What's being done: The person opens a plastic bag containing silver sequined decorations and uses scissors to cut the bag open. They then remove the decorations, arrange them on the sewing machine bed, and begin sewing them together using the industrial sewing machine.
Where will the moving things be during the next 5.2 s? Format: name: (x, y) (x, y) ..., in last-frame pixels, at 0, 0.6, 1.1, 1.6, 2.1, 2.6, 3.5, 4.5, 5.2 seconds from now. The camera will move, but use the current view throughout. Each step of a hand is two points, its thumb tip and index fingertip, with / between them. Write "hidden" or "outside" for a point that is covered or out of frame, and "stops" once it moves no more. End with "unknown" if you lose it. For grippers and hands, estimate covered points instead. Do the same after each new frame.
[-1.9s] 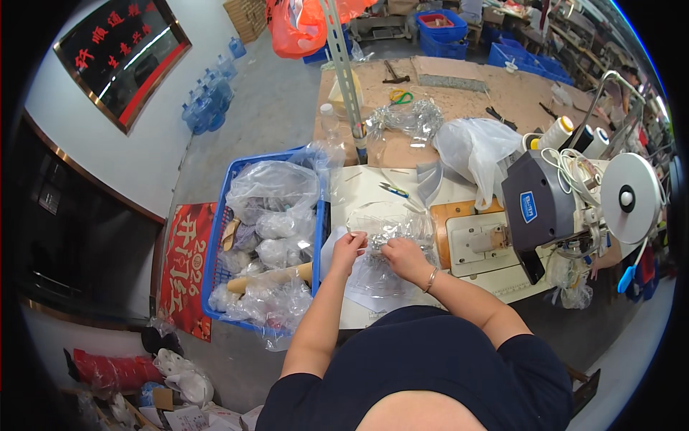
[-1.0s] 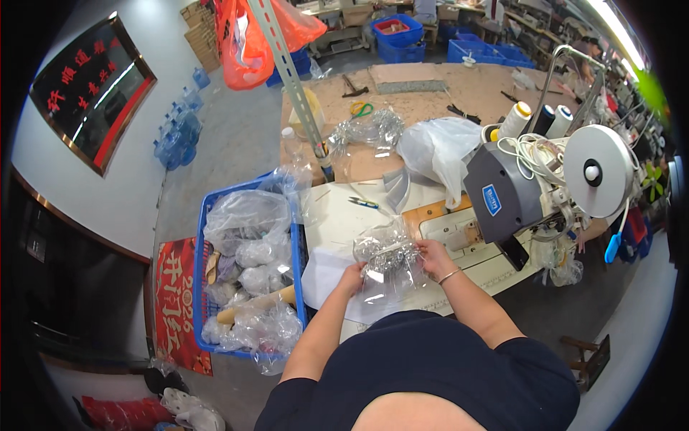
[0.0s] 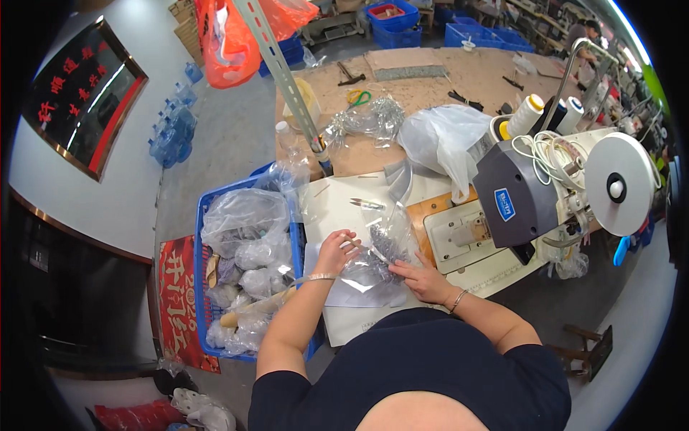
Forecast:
clear bag of silver decorations: (380, 250) (372, 247) (377, 245) (379, 245) (353, 227) (362, 245) (363, 245) (355, 255) (354, 260)
white tie strip: (375, 252) (357, 244) (329, 252) (331, 240) (345, 241) (359, 242) (355, 248) (351, 257) (352, 266)
left hand: (346, 233)/(351, 232) (319, 218)/(325, 219) (290, 235)/(298, 237) (279, 166)/(283, 167) (400, 230)/(400, 230) (333, 246)/(335, 247) (359, 256)/(355, 254) (349, 255)/(354, 261) (354, 267)/(356, 272)
right hand: (410, 283)/(412, 286) (404, 279)/(409, 283) (413, 266)/(416, 266) (408, 279)/(410, 279) (365, 258)/(363, 250) (375, 235)/(375, 233) (367, 232)/(365, 233) (361, 257)/(359, 254) (361, 270)/(354, 264)

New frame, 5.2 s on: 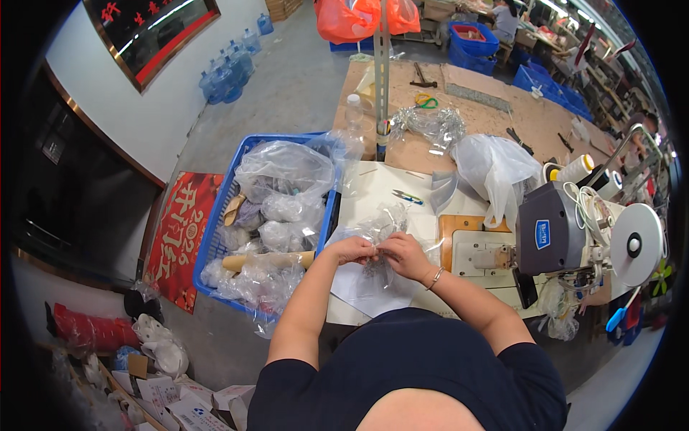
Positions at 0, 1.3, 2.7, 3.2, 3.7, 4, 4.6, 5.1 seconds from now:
white tie strip: (377, 250) (370, 237) (380, 249) (378, 248) (376, 254) (372, 250) stops
left hand: (378, 252)/(376, 258) (333, 248)/(333, 241) (369, 255)/(364, 257) (371, 251)/(374, 259) (374, 252)/(372, 243) (372, 251)/(370, 239) (369, 252)/(363, 244) (362, 256)/(362, 250)
right hand: (385, 256)/(382, 249) (394, 254)/(395, 252) (403, 245)/(406, 244) (386, 254)/(385, 248) (385, 256)/(382, 253) (379, 252)/(378, 251) (379, 252)/(378, 249) (386, 249)/(385, 247)

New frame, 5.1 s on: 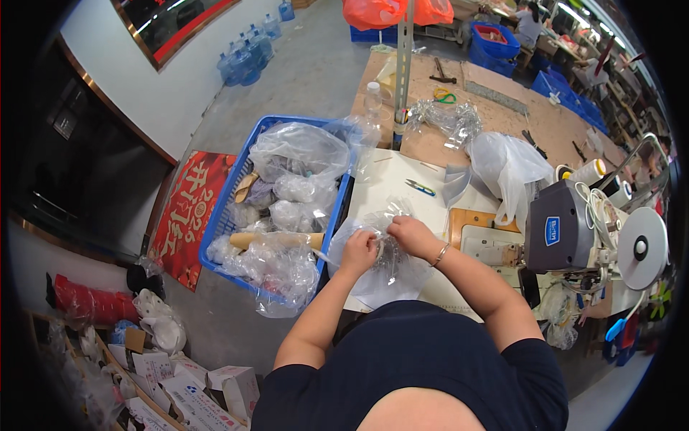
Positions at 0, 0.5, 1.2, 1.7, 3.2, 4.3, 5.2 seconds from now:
clear bag of silver decorations: (388, 239) (387, 239) (385, 239) (397, 220) (462, 129) (445, 125) (445, 125)
white tie strip: (382, 236) (383, 239) (380, 244) (396, 234) (435, 209) hidden hidden
left hand: (370, 242)/(372, 236) (369, 240)/(369, 237) (362, 241)/(355, 239) (384, 238)/(380, 242) (452, 160)/(454, 153) (411, 300)/(415, 299) (397, 360)/(393, 365)
right hand: (396, 237)/(394, 235) (408, 238)/(405, 237) (405, 240)/(404, 235) (412, 228)/(416, 226) (469, 164)/(492, 144) (432, 344)/(437, 346) (472, 343)/(473, 339)

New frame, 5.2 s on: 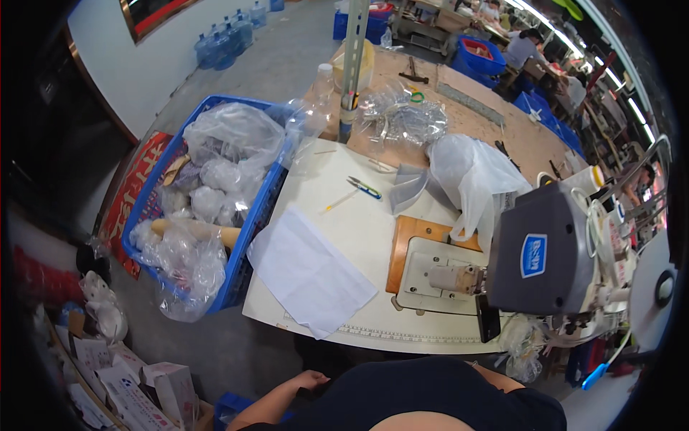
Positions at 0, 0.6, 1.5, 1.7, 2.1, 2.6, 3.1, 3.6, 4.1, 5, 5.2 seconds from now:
white paper form: (310, 269) (316, 265) (355, 355) (233, 283) (337, 221) (322, 239) (336, 274) stops
blue-green thread snips: (365, 189) (365, 189) (365, 189) (365, 189) (365, 189) (362, 172) (332, 239) stops
thin yellow pen: (340, 201) (340, 201) (340, 201) (340, 201) (340, 201) (340, 201) (340, 201) (340, 201) (340, 201) (339, 144) (350, 100)
left hand: (329, 381)/(326, 385) (325, 255)/(339, 244) (341, 328)/(345, 318) (197, 268)/(190, 247) (331, 224)/(319, 207) (330, 258)/(330, 244) (348, 307)/(350, 293) (331, 353)/(337, 357) (328, 349)/(333, 351) (327, 155)/(332, 149) (337, 105)/(340, 100)
right hand: (418, 370)/(419, 366) (415, 373)/(413, 364) (409, 330)/(407, 327) (406, 329)/(408, 322) (375, 240)/(371, 230) (368, 181)/(368, 178) (351, 263)/(347, 248) (440, 343)/(437, 344) (433, 340)/(431, 339) (437, 362)/(443, 354) (439, 358)/(444, 351)

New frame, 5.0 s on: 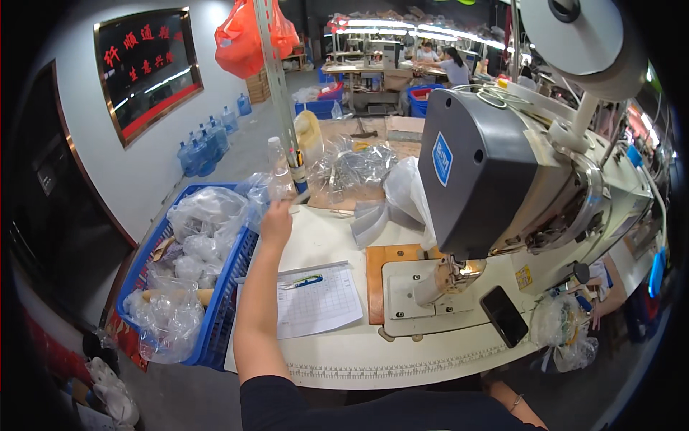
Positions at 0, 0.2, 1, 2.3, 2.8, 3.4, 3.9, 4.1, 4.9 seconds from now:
thin yellow pen: (293, 200) (289, 156) hidden hidden hidden hidden hidden hidden hidden
stack of translucent gray pieces: (370, 222) (370, 222) (370, 222) (370, 222) (370, 222) (371, 211) (376, 203) (315, 194) (355, 317)
white plastic bag: (407, 194) (407, 194) (407, 194) (407, 194) (413, 190) (410, 193) (402, 197) (373, 206) (394, 210)
left hand: (286, 213)/(289, 207) (280, 164)/(282, 160) (377, 319)/(388, 304) (407, 257)/(403, 248) (442, 233)/(430, 216) (384, 232)/(371, 217) (369, 208)/(369, 204) (340, 179)/(340, 176) (329, 314)/(339, 291)
right hand: (473, 396)/(478, 386) (475, 392)/(479, 383) (460, 379)/(459, 368) (490, 217)/(490, 212) (508, 223)/(508, 219) (507, 225)/(507, 220) (508, 215)/(509, 209) (503, 203)/(504, 197) (478, 216)/(478, 207)

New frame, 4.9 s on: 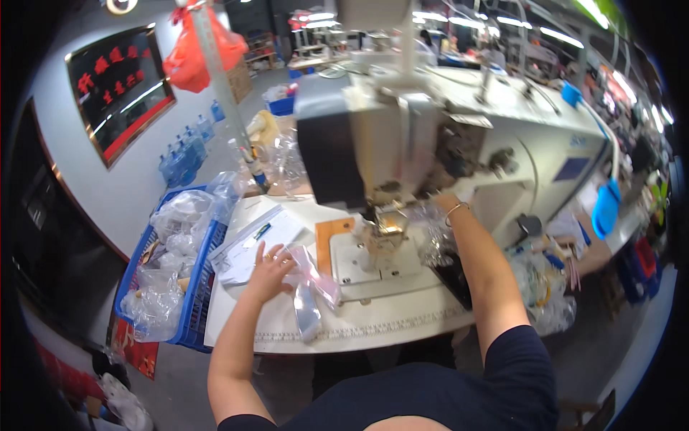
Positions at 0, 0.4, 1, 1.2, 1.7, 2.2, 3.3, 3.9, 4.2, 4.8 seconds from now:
stack of translucent gray pieces: (310, 289) (300, 286) (298, 284) (296, 286) (248, 280) (262, 292) (244, 294) (262, 291) stops
bunch of silver sequined decorations: (433, 239) (446, 248) (437, 234) (428, 243) (430, 238) stops
left hand: (289, 289)/(294, 266) (309, 302)/(293, 290) (321, 298)/(303, 287) (307, 302)/(297, 284) (283, 288)/(256, 276) (255, 293)/(246, 280) (247, 312)/(249, 308) (267, 284)/(261, 270) (261, 282)/(258, 270) (262, 282)/(259, 273)
right hand: (426, 185)/(426, 176) (443, 180)/(445, 174) (440, 202)/(443, 196) (436, 234)/(441, 217) (292, 260)/(287, 256) (271, 280)/(276, 268) (274, 305)/(267, 302) (271, 280)/(270, 273) stops

